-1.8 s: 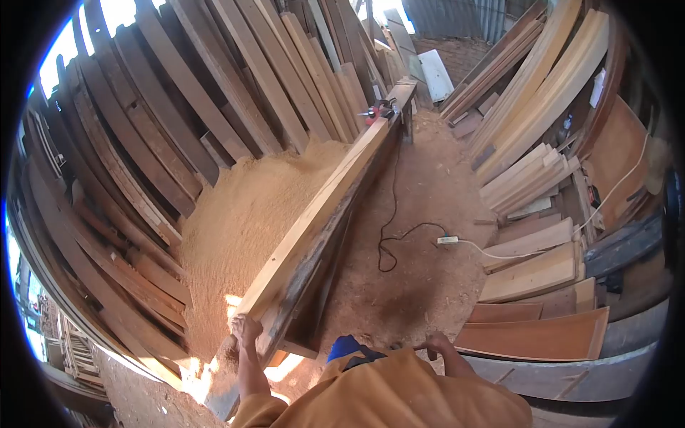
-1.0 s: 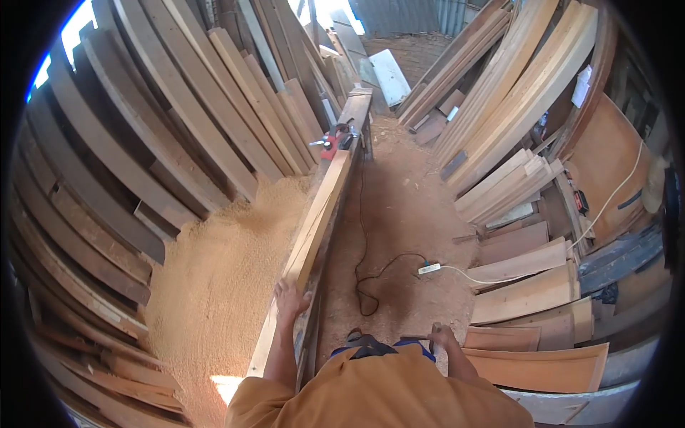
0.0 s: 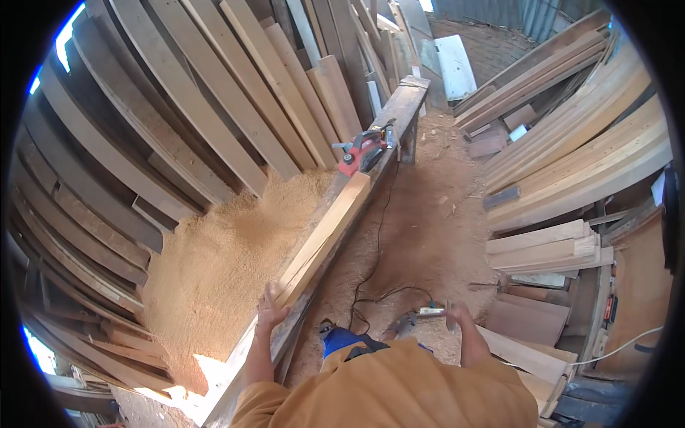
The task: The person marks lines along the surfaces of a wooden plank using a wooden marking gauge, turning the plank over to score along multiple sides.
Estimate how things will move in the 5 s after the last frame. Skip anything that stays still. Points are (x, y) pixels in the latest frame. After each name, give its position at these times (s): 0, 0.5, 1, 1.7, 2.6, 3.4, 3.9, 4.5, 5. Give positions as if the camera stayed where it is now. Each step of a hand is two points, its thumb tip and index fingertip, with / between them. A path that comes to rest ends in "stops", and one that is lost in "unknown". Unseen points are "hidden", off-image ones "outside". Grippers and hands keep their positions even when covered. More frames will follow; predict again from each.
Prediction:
long pale wooden plank: (287, 291) (274, 310) (280, 298) (289, 278) (288, 273) (287, 283) (276, 304) (258, 331) (254, 335)
wooden marking gauge: (444, 314) (378, 307) (379, 316) (449, 307) (352, 184) (309, 206) (302, 238) (248, 321) (246, 293)
left hand: (287, 309)/(265, 287) (269, 336)/(255, 322) (276, 323)/(261, 309) (300, 283)/(280, 281) (296, 279)/(275, 276) (337, 206)/(348, 210) (325, 233)/(335, 233) (306, 251)/(310, 263) (312, 255)/(307, 269)
right hand: (439, 314)/(450, 309) (374, 306)/(383, 306) (373, 313)/(387, 310) (447, 298)/(453, 299) (349, 189)/(349, 177) (315, 206)/(294, 207) (306, 237)/(286, 241) (255, 322)/(237, 322) (250, 297)/(244, 296)

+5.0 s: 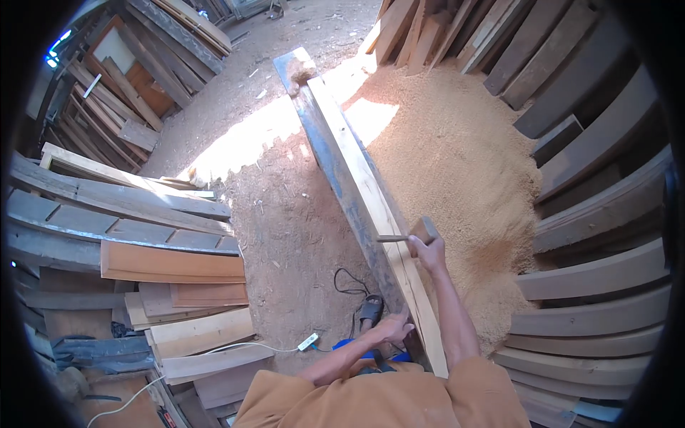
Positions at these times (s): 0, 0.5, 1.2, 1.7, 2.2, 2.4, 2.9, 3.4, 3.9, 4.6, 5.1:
long pale wooden plank: (377, 209) (387, 240) (399, 246) (408, 248) (375, 238) (378, 236) (370, 237) (370, 236) (388, 234) (390, 242) (392, 231)
wooden marking gauge: (421, 234) (491, 355) (459, 397) (461, 380) (447, 388) (449, 387) (424, 389) (449, 395) (469, 384) (472, 380) (468, 374)
left hand: (412, 326)/(407, 308) (403, 286)/(422, 274) (424, 292)/(440, 265) (437, 290)/(438, 263) (410, 285)/(405, 250) (374, 251)/(345, 241) (375, 251)/(373, 254) (386, 277)/(381, 278) (411, 274)/(381, 254) (401, 297)/(422, 275) (402, 355)/(414, 327)
right hand: (412, 239)/(420, 229) (489, 354)/(491, 348) (468, 395)/(470, 391) (461, 377)/(463, 380) (449, 384)/(452, 383) (451, 383)/(454, 381) (423, 386)/(428, 387) (453, 391)/(452, 390) (475, 380)/(476, 378) (476, 376)/(475, 382) (465, 371)/(472, 369)

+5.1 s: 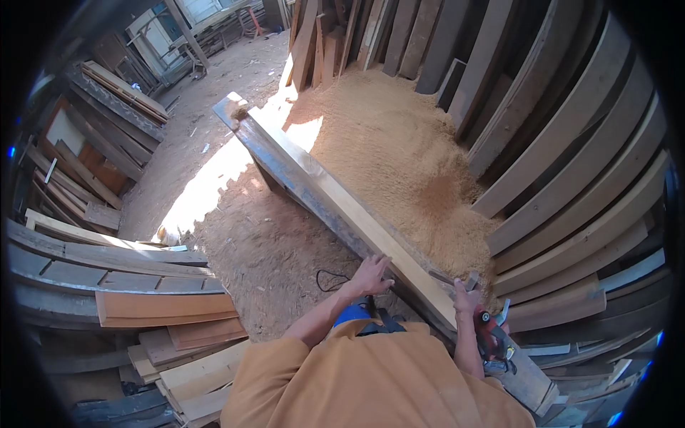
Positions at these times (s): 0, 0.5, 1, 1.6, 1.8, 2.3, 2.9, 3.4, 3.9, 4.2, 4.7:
long pale wooden plank: (345, 203) (331, 183) (331, 183) (331, 183) (331, 183) (331, 183) (331, 183) (333, 196) (329, 194) (332, 197) (316, 190)
wooden marking gauge: (462, 285) (376, 292) (271, 263) (221, 240) (228, 195) (275, 169) (265, 128) (256, 136) (229, 177) (221, 179) (237, 137)
left hand: (390, 283)/(388, 256) (350, 294)/(355, 285) (251, 263)/(256, 256) (204, 263)/(203, 258) (185, 272)/(184, 271) (213, 186)/(212, 180) (243, 140)/(245, 121) (255, 123)/(264, 116) (244, 131)/(257, 121) (248, 133)/(262, 121) (238, 125)/(256, 119)
right hand: (456, 281)/(464, 280) (369, 295)/(376, 288) (268, 262)/(272, 260) (214, 240)/(224, 229) (221, 196)/(235, 186) (268, 167)/(283, 158) (259, 126)/(274, 121) (253, 131)/(265, 136) (228, 170)/(236, 181) (220, 172)/(228, 187) (237, 130)/(241, 144)

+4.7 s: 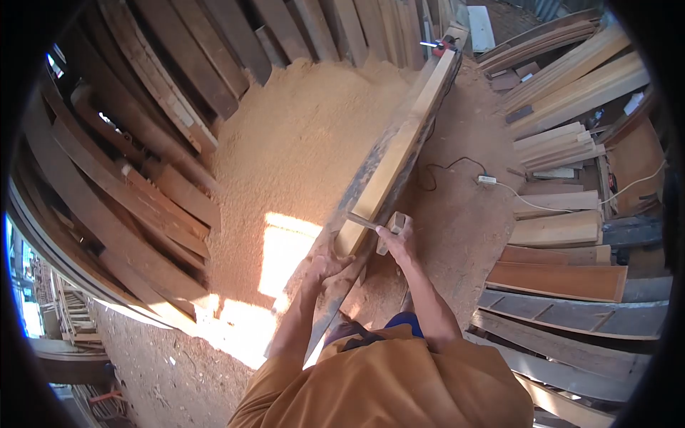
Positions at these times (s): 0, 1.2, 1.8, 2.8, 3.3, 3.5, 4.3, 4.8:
long pale wooden plank: (405, 139) (405, 149) (403, 147) (398, 152) (403, 143) stops
wooden marking gauge: (387, 231) (354, 245) (365, 230) (363, 238) (376, 207) (371, 222) (388, 188) (405, 152)
left hand: (354, 258)/(336, 230) (341, 263)/(339, 245) (345, 263)/(336, 244) (339, 249)/(335, 234) (345, 247)/(340, 234) (357, 247)/(343, 234) (368, 230)/(350, 218) (377, 212)/(355, 204)
right hand: (379, 230)/(397, 217) (343, 245)/(365, 234) (351, 236)/(373, 225) (351, 237)/(376, 226) (363, 208)/(383, 197) (361, 221)/(382, 208) (376, 188)/(396, 178) (393, 155)/(409, 150)

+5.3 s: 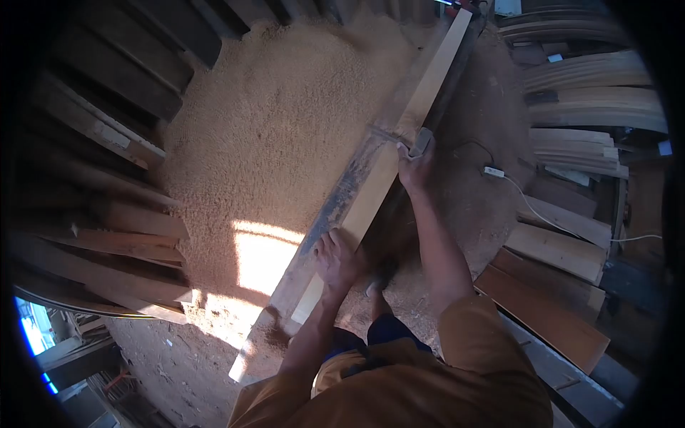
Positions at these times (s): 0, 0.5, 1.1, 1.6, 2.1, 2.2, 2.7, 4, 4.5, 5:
long pale wooden plank: (398, 144) (401, 139) (397, 143) (412, 115) (412, 113) (413, 110) (424, 93) (432, 95) (441, 71) (444, 60)
wooden marking gauge: (413, 142) (417, 135) (414, 138) (444, 81) (444, 82) (449, 64) (451, 61) (465, 50) (466, 39) (473, 24)
left hand: (360, 244)/(336, 234) (358, 245)/(336, 234) (382, 199)/(356, 184) (398, 167)/(380, 155) (399, 169)/(380, 156) (399, 168)/(380, 156) (439, 104)/(410, 91) (432, 123)/(414, 109) (459, 62)/(436, 56) (459, 57)/(446, 48)
right hand: (399, 144)/(421, 133) (402, 137)/(426, 126) (403, 136)/(426, 126) (433, 81)/(451, 77) (433, 79)/(453, 73) (439, 63)/(458, 61) (442, 60)/(458, 58) (456, 47)/(472, 44) (459, 37)/(471, 36) (466, 23)/(474, 23)

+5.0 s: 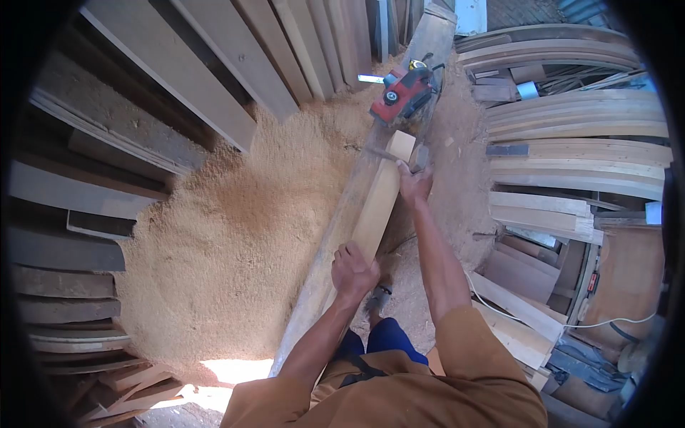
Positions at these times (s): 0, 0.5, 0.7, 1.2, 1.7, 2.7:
long pale wooden plank: (348, 280) (359, 253) (359, 254) (354, 259) (352, 251) (351, 265)
wooden marking gauge: (412, 159) (416, 139) (415, 126) (443, 229) (502, 267) hidden
left hand: (372, 262)/(355, 249) (376, 257)/(354, 247) (374, 257)/(352, 246) (368, 258)/(346, 244) (362, 257)/(340, 241) (372, 254)/(348, 248)
right hand: (399, 164)/(414, 154) (404, 141)/(423, 131) (407, 129)/(426, 121) (446, 220)/(446, 224) (502, 265)/(500, 270) (476, 145)/(473, 146)

